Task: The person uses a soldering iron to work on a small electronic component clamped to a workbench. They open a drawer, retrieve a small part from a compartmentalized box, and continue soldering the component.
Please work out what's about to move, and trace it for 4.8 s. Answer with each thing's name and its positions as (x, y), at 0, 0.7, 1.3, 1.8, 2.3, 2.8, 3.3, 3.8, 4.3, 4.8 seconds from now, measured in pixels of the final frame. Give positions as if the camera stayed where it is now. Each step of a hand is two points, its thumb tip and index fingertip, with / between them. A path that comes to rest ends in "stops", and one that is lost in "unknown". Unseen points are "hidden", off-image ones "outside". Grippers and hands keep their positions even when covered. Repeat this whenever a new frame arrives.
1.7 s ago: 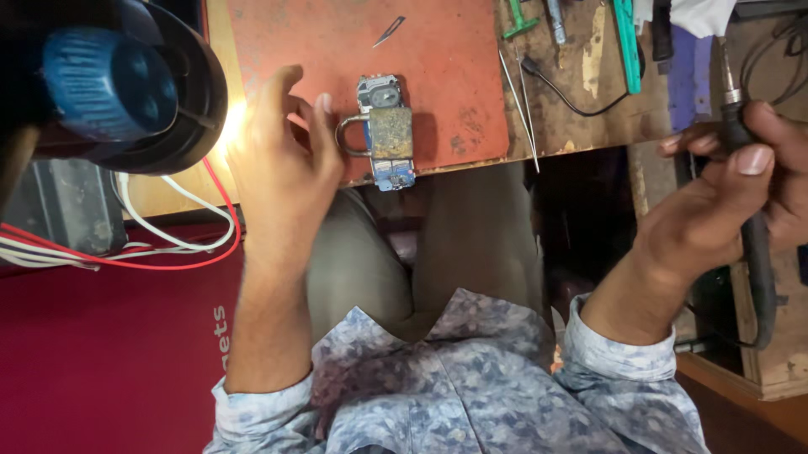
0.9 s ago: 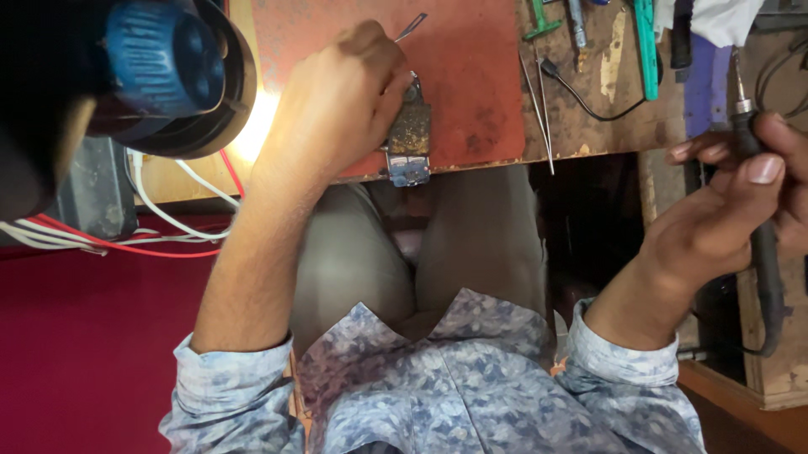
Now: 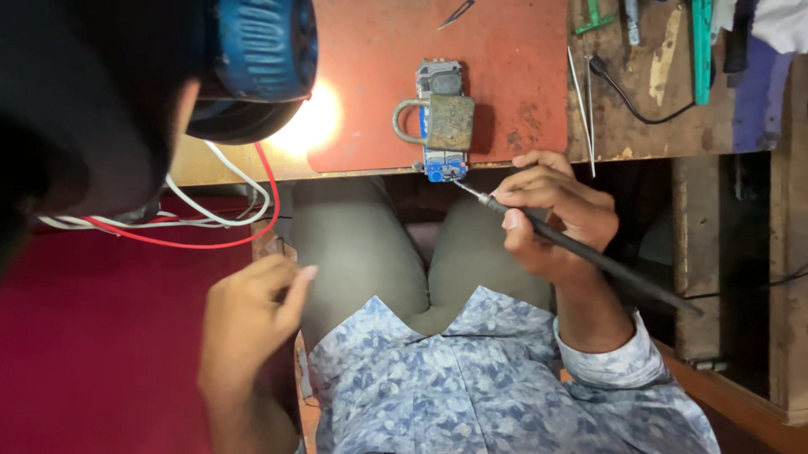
left hand: (310, 274)/(300, 276) (432, 183)/(392, 144) stops

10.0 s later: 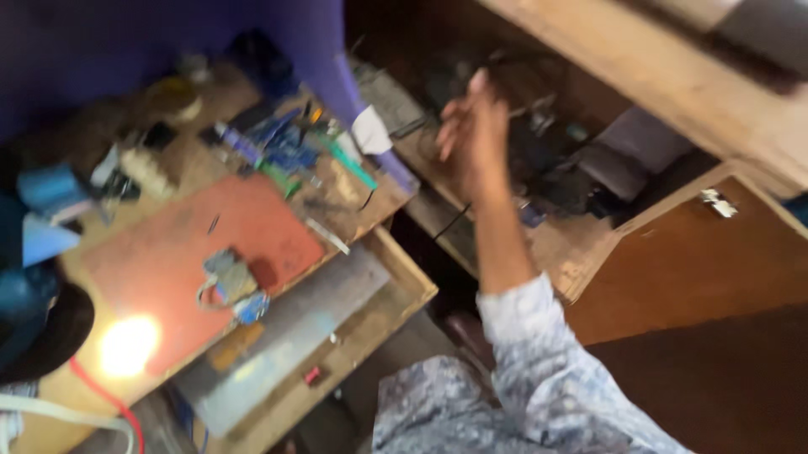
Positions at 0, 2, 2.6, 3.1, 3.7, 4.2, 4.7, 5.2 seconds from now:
clear plastic compartment box: (284, 334) (286, 376) (280, 380) (285, 411) (283, 410) (259, 400) stops
small clear strip of parts: hidden hidden hidden hidden hidden hidden (320, 364) (317, 406)
right hand: (478, 79)/(471, 78) (421, 344)/(426, 321) (410, 395)/(409, 367) (425, 297)/(401, 317) (418, 319)/(408, 326) (368, 328)/(365, 312) (320, 364)/(324, 357) (322, 393)/(324, 387)

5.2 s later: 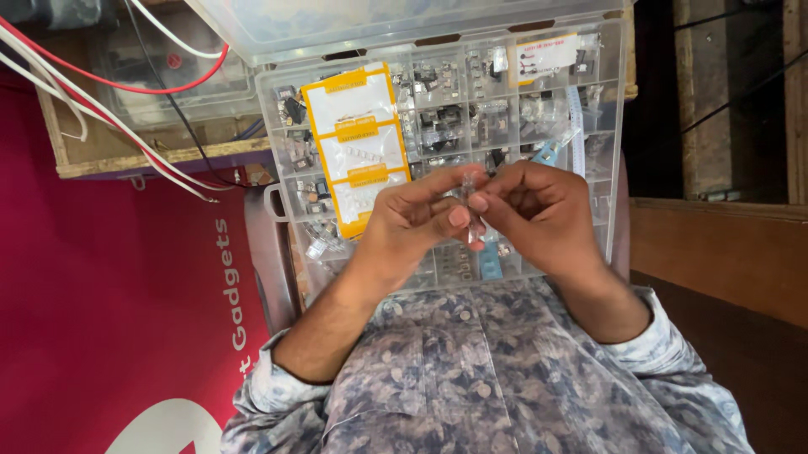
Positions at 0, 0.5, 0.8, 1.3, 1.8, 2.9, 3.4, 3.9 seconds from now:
clear plastic compartment box: (448, 158) (448, 158) (448, 158) (448, 158) (448, 158) (448, 158) (430, 159) (451, 136)
tiny metal component: hidden hidden hidden hidden (548, 200) outside hidden hidden
small clear strip of parts: (471, 208) (460, 204) (459, 203) (457, 191) hidden hidden hidden hidden
left hand: (460, 215)/(478, 171) (452, 208)/(460, 175) (455, 212)/(462, 178) (465, 215)/(461, 196) (478, 230)/(471, 192) (140, 197)/(179, 155) (322, 269)/(249, 197) (330, 256)/(266, 177)
right hand: (483, 200)/(488, 196) (475, 221)/(475, 211) (477, 208)/(479, 198) (516, 172)/(465, 178) (588, 152)/(526, 145) outside unknown

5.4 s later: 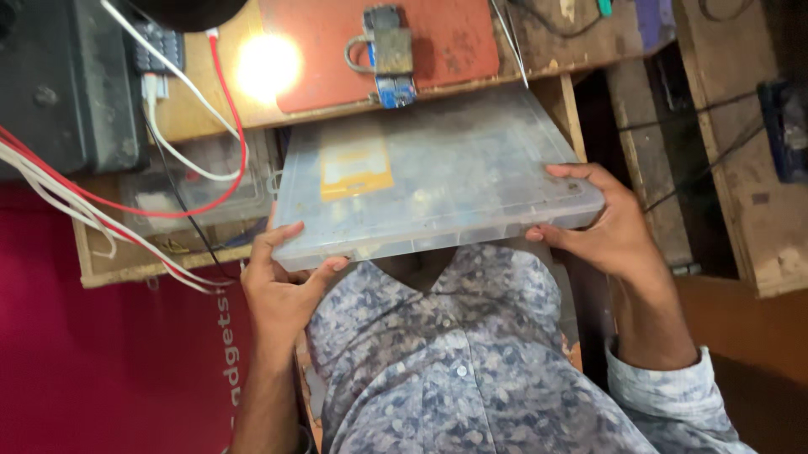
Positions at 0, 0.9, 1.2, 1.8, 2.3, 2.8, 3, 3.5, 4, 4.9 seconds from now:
clear plastic compartment box: (429, 177) (426, 95) stops
metal tweezers: (511, 40) (520, 9) (435, 57) (387, 108) (419, 80) (415, 73) (418, 69) (409, 67) (407, 62) (407, 50)
left hand: (343, 249)/(301, 213) (393, 124)/(373, 127) (470, 97)/(453, 49) (428, 73)/(436, 32) (449, 61)/(440, 30) (448, 56)/(442, 31) (445, 59)/(437, 42) (438, 71)/(429, 52) (439, 64)/(426, 42) (447, 40)/(436, 14)
right hand: (534, 229)/(547, 171) (532, 51)/(544, 47) (492, 124)/(507, 129) (465, 45)/(462, 35) (487, 38)/(473, 31) (490, 35)/(474, 29) (503, 9)/outside outside outside outside/(536, 30)

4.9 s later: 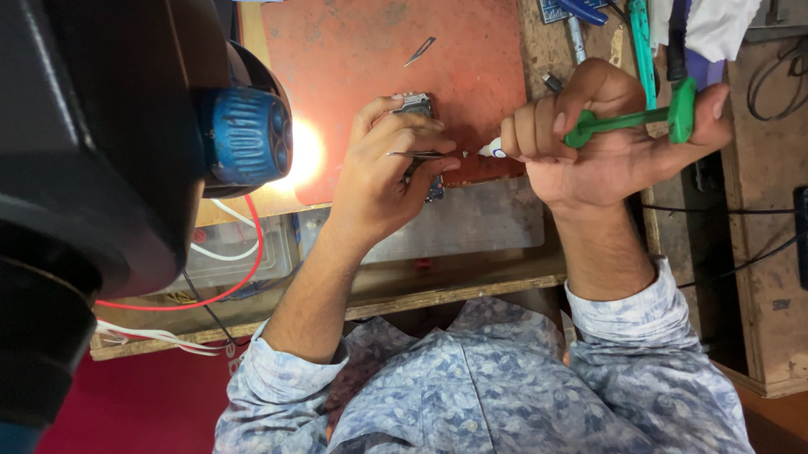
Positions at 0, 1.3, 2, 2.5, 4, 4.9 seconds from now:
black soldering iron: hidden hidden hidden hidden (772, 274) (611, 230)
syringe with green plunger: (581, 129) (582, 129) (564, 77) (567, 49) stops
left hand: (468, 149)/(460, 130) (460, 153)/(452, 139) (465, 164)/(456, 150) (466, 168)/(456, 152) (467, 160)/(459, 153) (472, 165)/(468, 150)
right hand: (746, 105)/(573, 148) (749, 113)/(573, 149) (559, 150)/(548, 93) (807, 136)/outside (756, 187)/(760, 192) (554, 185)/(557, 171)

